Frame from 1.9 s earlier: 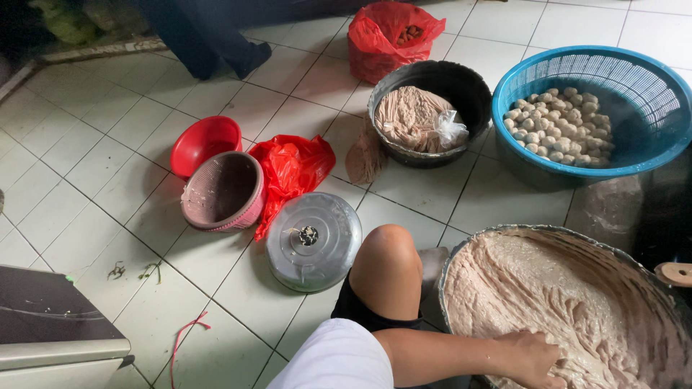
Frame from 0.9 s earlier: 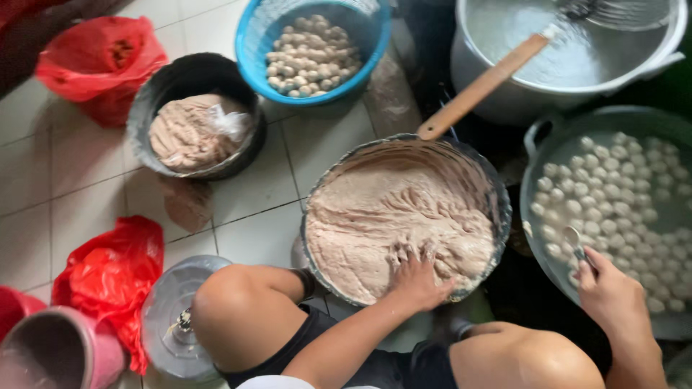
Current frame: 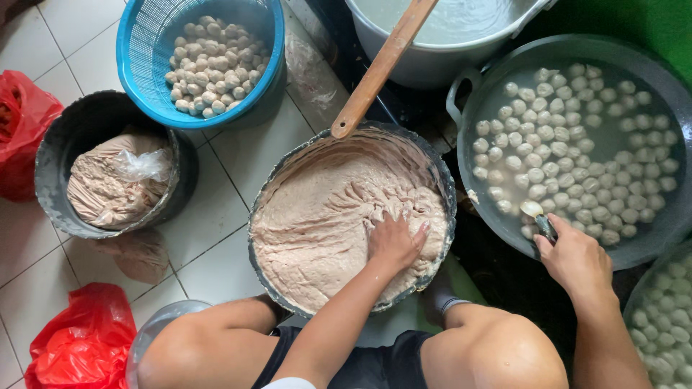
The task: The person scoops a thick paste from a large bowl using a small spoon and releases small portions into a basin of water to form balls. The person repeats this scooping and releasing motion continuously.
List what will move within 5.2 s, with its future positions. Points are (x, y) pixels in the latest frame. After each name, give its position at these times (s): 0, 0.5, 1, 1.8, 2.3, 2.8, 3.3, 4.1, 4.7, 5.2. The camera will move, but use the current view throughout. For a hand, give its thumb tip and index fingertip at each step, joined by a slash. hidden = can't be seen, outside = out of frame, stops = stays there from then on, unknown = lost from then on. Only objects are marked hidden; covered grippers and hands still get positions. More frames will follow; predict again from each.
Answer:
small spoon with green handle: (540, 217) (541, 225) (490, 228) (494, 216) (459, 238) (513, 205) (463, 235) (466, 233) (521, 205) (469, 234)
left hand: (428, 226)/(404, 212) (433, 229)/(409, 210) (453, 228)/(441, 229) (455, 226)/(444, 231) (456, 232)/(447, 229) (444, 224)/(432, 227) (454, 229)/(445, 229) (458, 229)/(449, 228) (430, 231)/(423, 230) (452, 227)/(440, 229)
right hand: (536, 238)/(550, 214) (542, 245)/(552, 219) (507, 252)/(503, 238) (502, 244)/(500, 226) (488, 255)/(475, 233) (515, 231)/(518, 209) (490, 257)/(480, 235) (492, 253)/(483, 231) (522, 227)/(529, 209) (492, 255)/(485, 241)

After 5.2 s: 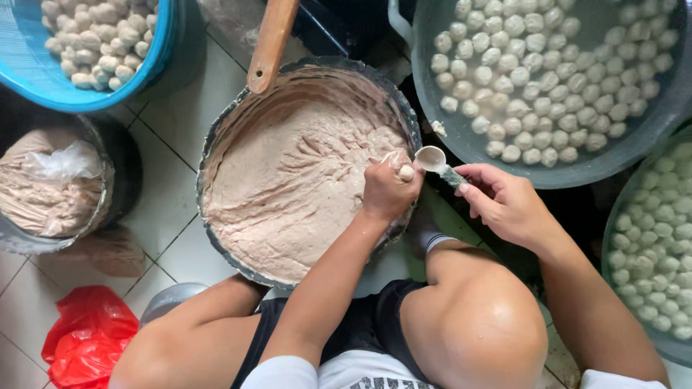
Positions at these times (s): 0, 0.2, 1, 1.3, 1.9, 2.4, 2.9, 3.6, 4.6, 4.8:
small spoon with green handle: (440, 168) (428, 178) (435, 177) (487, 137) (441, 171) (437, 174) (487, 125) (430, 180) (453, 154) (486, 129)
left hand: (420, 164)/(407, 169) (423, 169)/(411, 170) (425, 169)/(411, 167) (420, 162)/(409, 170) (425, 168)/(414, 173) (432, 167)/(419, 168) (415, 153)/(402, 152) (421, 162)/(411, 169) (417, 168)/(396, 156) (379, 161)/(348, 143)
right hand: (466, 187)/(458, 171) (458, 196)/(447, 178) (465, 190)/(450, 170) (483, 168)/(484, 143) (465, 192)/(451, 172) (468, 188)/(454, 168) (494, 148)/(497, 126) (460, 194)/(448, 177) (470, 177)/(464, 156) (487, 157)/(493, 131)

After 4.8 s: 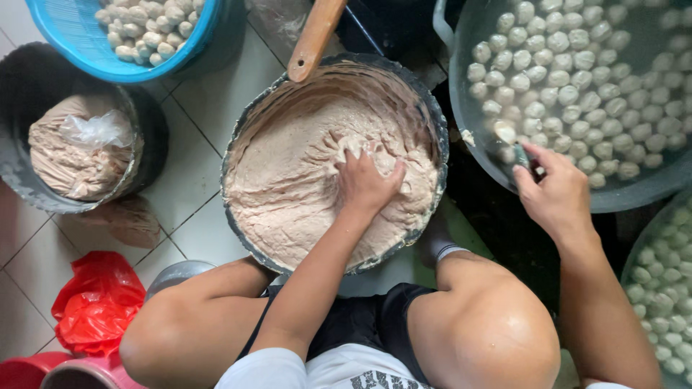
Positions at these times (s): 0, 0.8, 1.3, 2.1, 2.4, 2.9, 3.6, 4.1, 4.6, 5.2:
small spoon with green handle: (514, 145) (531, 149) (545, 131) (457, 178) (505, 149) (478, 168) (450, 190) (497, 164) (483, 154) (522, 136)
left hand: (400, 165)/(372, 143) (411, 167)/(381, 153) (444, 163)/(432, 170) (448, 168)/(434, 176) (448, 166)/(432, 175) (451, 173)/(425, 169) (450, 174)/(436, 176) (452, 168)/(436, 178) (437, 177)/(415, 164) (438, 168)/(425, 173)
right hand: (511, 173)/(520, 148) (536, 174)/(550, 146) (543, 164)/(554, 146) (479, 205)/(469, 184) (504, 186)/(507, 161) (493, 199)/(486, 173) (481, 211)/(467, 189) (505, 196)/(502, 171) (497, 181)/(489, 160) (519, 165)/(522, 154)

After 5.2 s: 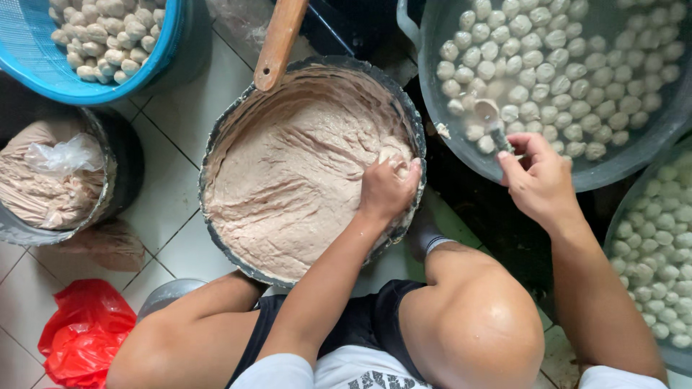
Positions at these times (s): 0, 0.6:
small spoon with green handle: (494, 124) (427, 180)
right hand: (494, 153)/(497, 142) (457, 197)/(443, 181)

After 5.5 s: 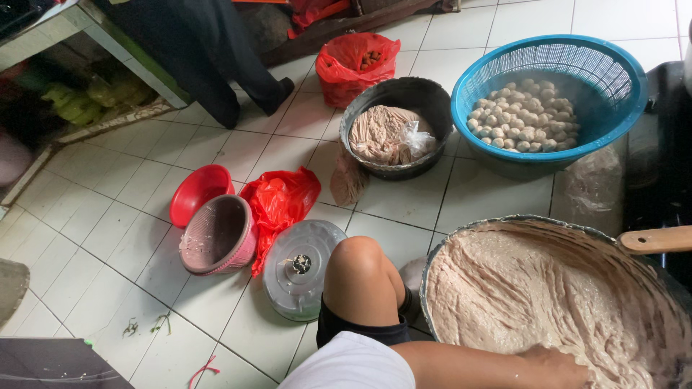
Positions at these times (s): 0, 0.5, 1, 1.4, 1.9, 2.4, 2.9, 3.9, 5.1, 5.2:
small spoon with green handle: hidden hidden outside (570, 373) (611, 381) (599, 388) (609, 380) outside outside outside
left hand: outside/(582, 381) (590, 386)/(582, 377) outside/(637, 317) outside/(532, 346) outside/(523, 365) outside/(512, 376) outside/(518, 374) outside/(516, 369) outside outside

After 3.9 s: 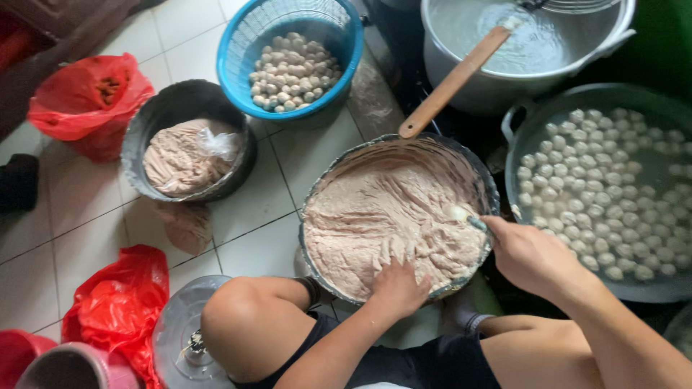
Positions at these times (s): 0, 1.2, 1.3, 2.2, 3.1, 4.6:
small spoon with green handle: (468, 218) (499, 249) (496, 248) (503, 254) (489, 259) (534, 214)
left hand: (429, 277)/(407, 264) (488, 240)/(478, 239) (484, 240)/(478, 239) (496, 247)/(485, 246) (488, 248)/(478, 249) (471, 237)/(463, 239)
right hand: (506, 239)/(496, 223) (521, 271)/(516, 255) (516, 272)/(512, 254) (529, 274)/(518, 255) (516, 279)/(503, 264) (536, 238)/(541, 221)

